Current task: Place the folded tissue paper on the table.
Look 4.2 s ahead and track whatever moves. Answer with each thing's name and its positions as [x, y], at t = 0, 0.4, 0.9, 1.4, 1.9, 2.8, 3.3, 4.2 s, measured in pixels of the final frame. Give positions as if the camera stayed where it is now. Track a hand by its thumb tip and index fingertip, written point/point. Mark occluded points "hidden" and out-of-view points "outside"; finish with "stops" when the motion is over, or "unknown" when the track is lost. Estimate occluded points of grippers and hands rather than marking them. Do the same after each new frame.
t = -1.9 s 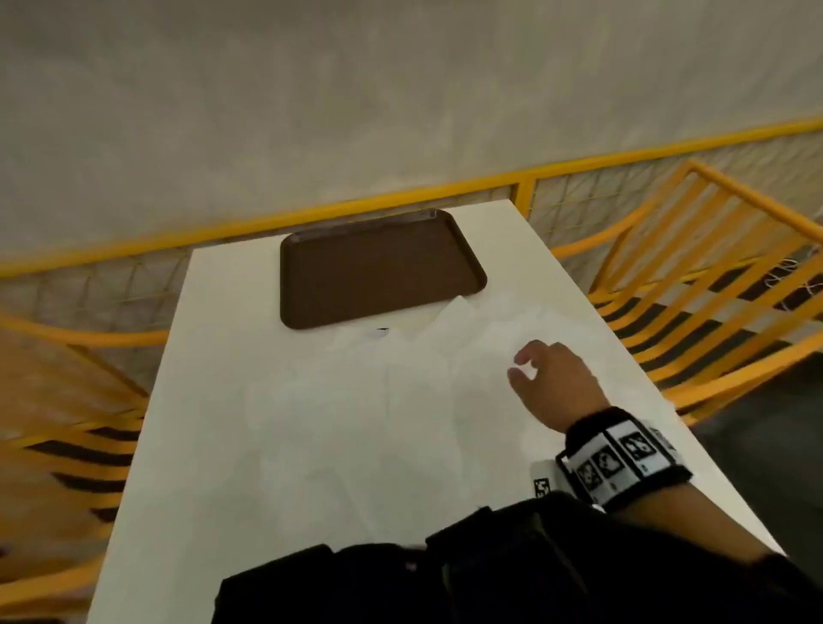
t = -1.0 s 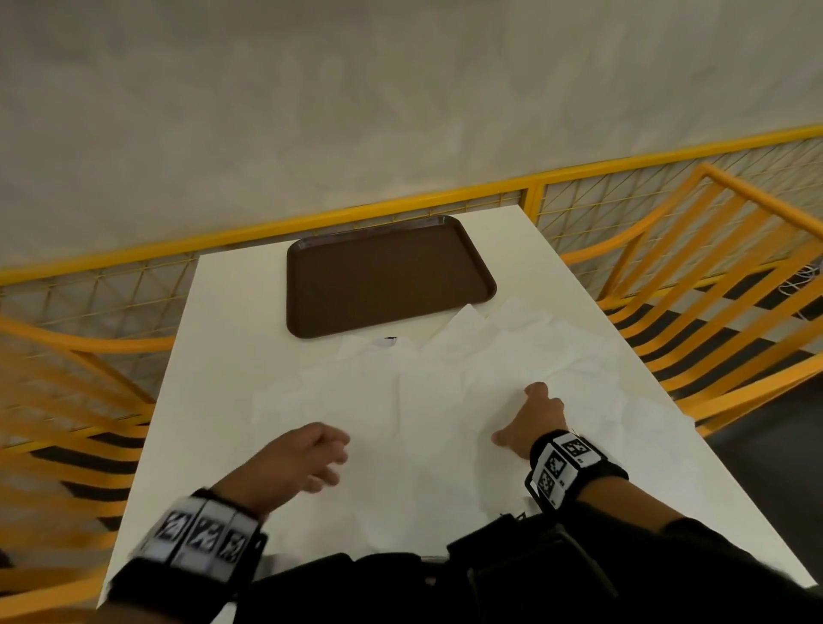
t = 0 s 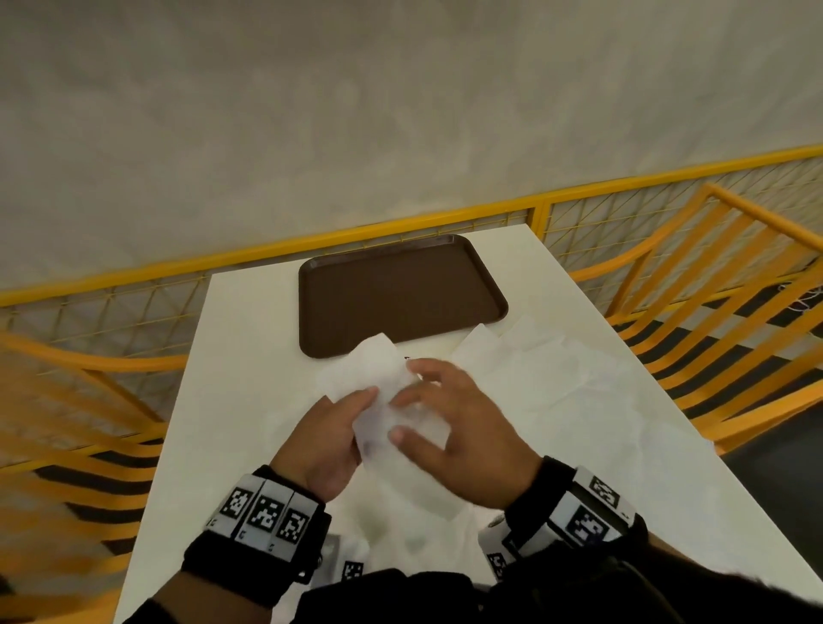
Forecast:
white tissue paper: [392, 422] [379, 418] [400, 406] [314, 437] [200, 470] [210, 445] [208, 458] [208, 458]
left hand: [373, 385]/[396, 375] [365, 380]/[383, 360] [361, 380]/[338, 376] [306, 432]/[321, 430] [199, 467]/[157, 429] [263, 474]/[244, 441] [360, 569]/[348, 518] [375, 564]/[374, 503]
right hand: [388, 435]/[391, 406] [411, 411]/[425, 406] [430, 386]/[450, 400] [380, 450]/[369, 442] [431, 460]/[423, 463] [474, 541]/[432, 490] [480, 540]/[438, 484] [476, 483]/[447, 437]

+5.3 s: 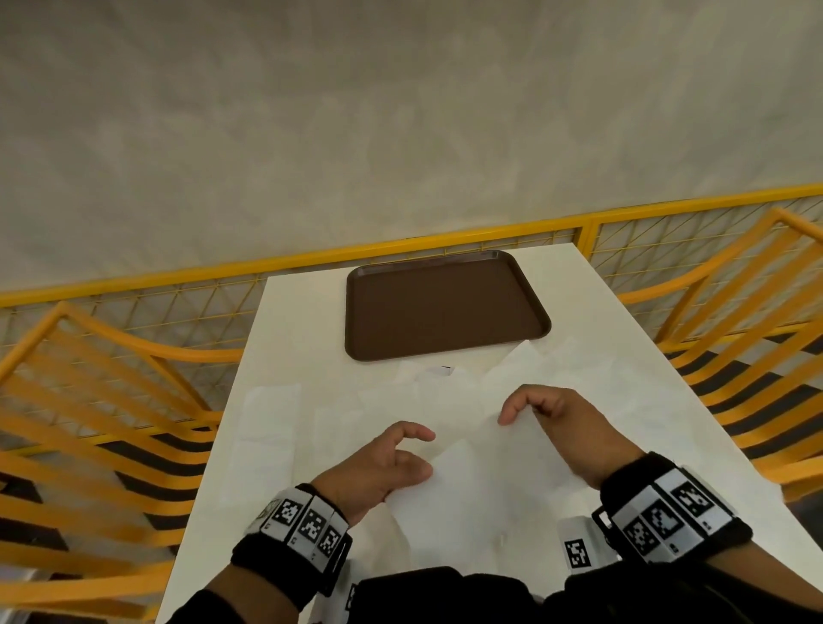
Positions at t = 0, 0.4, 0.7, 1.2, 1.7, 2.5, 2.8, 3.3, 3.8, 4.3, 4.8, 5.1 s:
white tissue paper: [478, 489] [398, 501] [282, 429] [262, 436] [264, 428] [266, 434] [266, 434] [266, 434] hidden hidden hidden hidden
white tissue paper: hidden hidden hidden [447, 425] [447, 425] [417, 422] [438, 429] [444, 424] [261, 426] [263, 429] stops
left hand: [431, 470]/[435, 442] [349, 470]/[395, 459] [234, 452]/[262, 416] [227, 463]/[243, 429] [267, 453]/[266, 440] [391, 413]/[385, 388] [423, 405]/[431, 410] [429, 423]/[417, 425] [230, 425]/[227, 433] [251, 434]/[219, 445] [353, 459]/[339, 453] [382, 459]/[377, 455]
right hand: [522, 417]/[502, 427] [505, 430]/[486, 434] [520, 449]/[504, 453] [527, 459]/[513, 458] [504, 526]/[488, 503] [501, 523]/[488, 496] [504, 521]/[490, 494] [509, 526]/[492, 494] [504, 533]/[488, 496] [520, 475]/[516, 449] [561, 421]/[555, 415] [547, 434]/[547, 419]

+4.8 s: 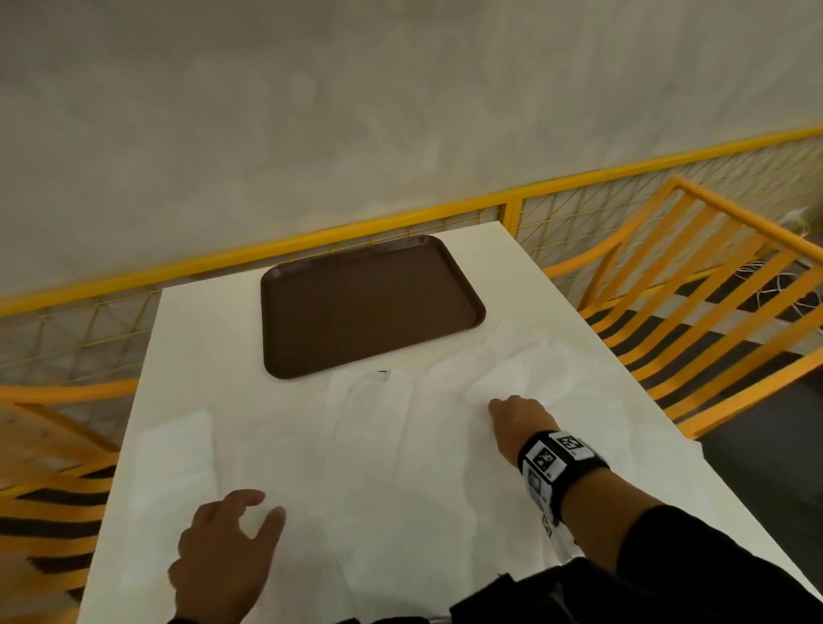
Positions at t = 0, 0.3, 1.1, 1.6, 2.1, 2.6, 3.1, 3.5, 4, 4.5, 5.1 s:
white tissue paper: [521, 383] [508, 390] [386, 483] [385, 519] [344, 572] [177, 499] [163, 477] [153, 486] [92, 575] stops
white tissue paper: hidden hidden hidden hidden hidden hidden [386, 548] [386, 548] [396, 562] [379, 518] [382, 514]
left hand: [281, 505]/[264, 500] [313, 503]/[307, 498] [341, 490]/[318, 442] [340, 532]/[312, 445] [362, 568]/[349, 494] [173, 477]/[168, 492] [163, 477]/[137, 508] [213, 489]/[172, 490] [367, 530]/[359, 529] [353, 431]/[357, 434] [311, 449]/[323, 437]
right hand: [504, 415]/[498, 408] [492, 432]/[491, 414] [440, 423]/[446, 417] [442, 470]/[439, 451] [407, 482]/[403, 487] [431, 479]/[414, 476] [449, 487]/[439, 491] [448, 577]/[431, 487] [457, 564]/[436, 487] [392, 512]/[390, 455] [439, 432]/[403, 471]

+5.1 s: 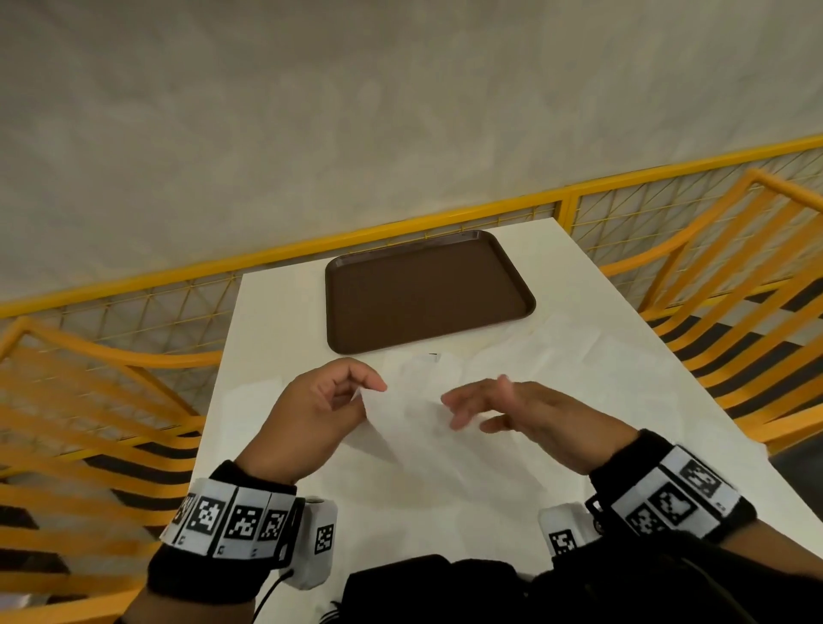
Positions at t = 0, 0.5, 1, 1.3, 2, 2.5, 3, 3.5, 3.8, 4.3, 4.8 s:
white tissue paper: [437, 444] [385, 449] [376, 442] [292, 440] [246, 413] [252, 420] stops
white tissue paper: hidden hidden hidden [421, 411] [421, 411] [428, 411] [467, 380] [471, 345] [464, 372] [440, 430] [412, 429]
left hand: [376, 397]/[386, 387] [369, 390]/[387, 391] [405, 428]/[419, 435] [280, 417]/[279, 423] [283, 405]/[251, 399] [413, 423]/[401, 412] [423, 400]/[433, 379] [429, 393]/[389, 354] [395, 374]/[399, 349] [358, 422]/[358, 421] [403, 408]/[406, 385]
right hand: [488, 384]/[454, 422] [418, 428]/[423, 426] [389, 457]/[380, 446] [428, 464]/[418, 456] [470, 506]/[459, 487] [479, 502]/[459, 464] [486, 370]/[494, 349] [511, 291]/[501, 294] [523, 337]/[510, 333] [522, 370]/[520, 388] [476, 394]/[461, 403]

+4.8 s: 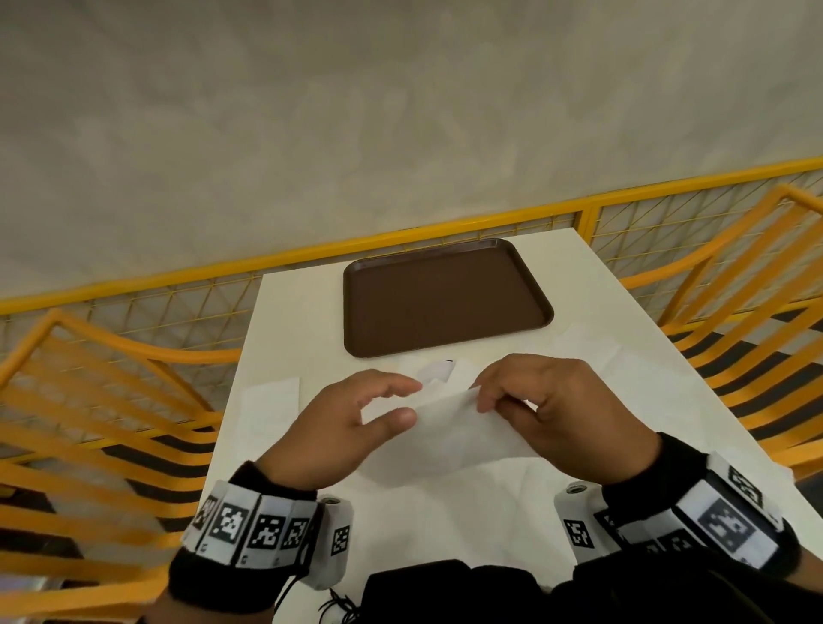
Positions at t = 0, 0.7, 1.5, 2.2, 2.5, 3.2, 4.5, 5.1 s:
white tissue paper: [444, 435] [283, 422] [263, 424] [270, 425] [270, 425] [270, 425] [270, 425] hidden
white tissue paper: hidden hidden hidden [443, 491] [450, 486] [442, 386] [359, 429] [267, 427]
left hand: [422, 414]/[426, 390] [255, 422]/[255, 417] [260, 450]/[249, 425] [400, 510]/[391, 447] [427, 514]/[424, 434] [385, 362]/[383, 361] [329, 415]/[329, 429] [254, 437]/[225, 442]
right hand: [496, 403]/[480, 411] [511, 439]/[497, 403] [508, 469]/[499, 454] [516, 538]/[500, 505] [516, 540]/[501, 507] [505, 420]/[491, 400] [491, 443]/[482, 438] [512, 475]/[503, 472]

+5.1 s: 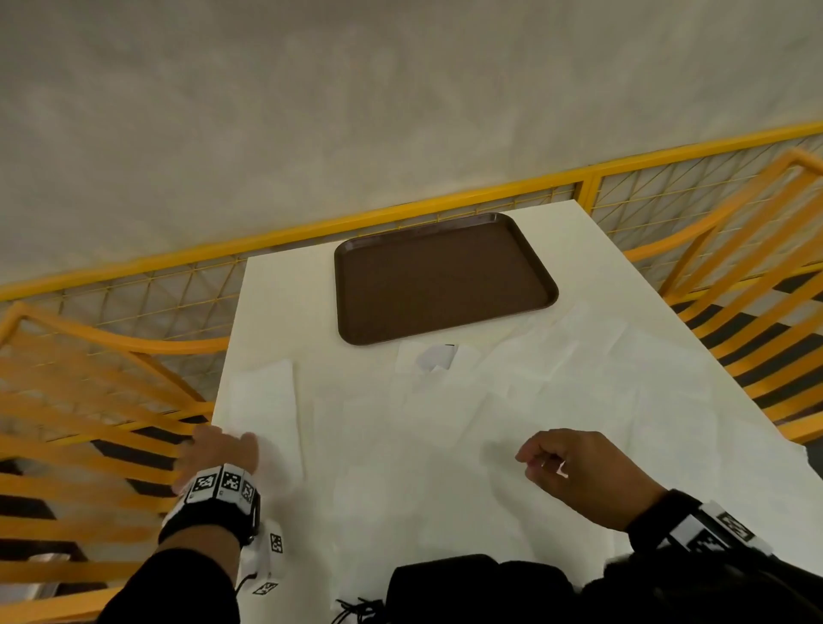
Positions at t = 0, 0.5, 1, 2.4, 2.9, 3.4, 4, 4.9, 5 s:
white tissue paper: [431, 482] [438, 484] [498, 480] [276, 417] [273, 425] stops
white tissue paper: hidden hidden hidden [478, 438] [476, 444] [534, 445] [513, 396] [478, 447] [469, 451]
left hand: [248, 435]/[218, 441] [411, 466]/[381, 431] [470, 494]/[467, 482] [257, 445]/[252, 421] [446, 449]/[421, 431] [489, 427]/[497, 422] [435, 383]/[431, 361] [454, 455]/[440, 361] [468, 461]/[465, 411]
right hand: [527, 470]/[517, 468] [530, 508]/[516, 483] [534, 437]/[528, 423] [556, 491]/[548, 466] [578, 535]/[559, 493] [595, 527]/[629, 404] [567, 388]/[556, 345] [541, 426]/[525, 430] [526, 438]/[502, 445]

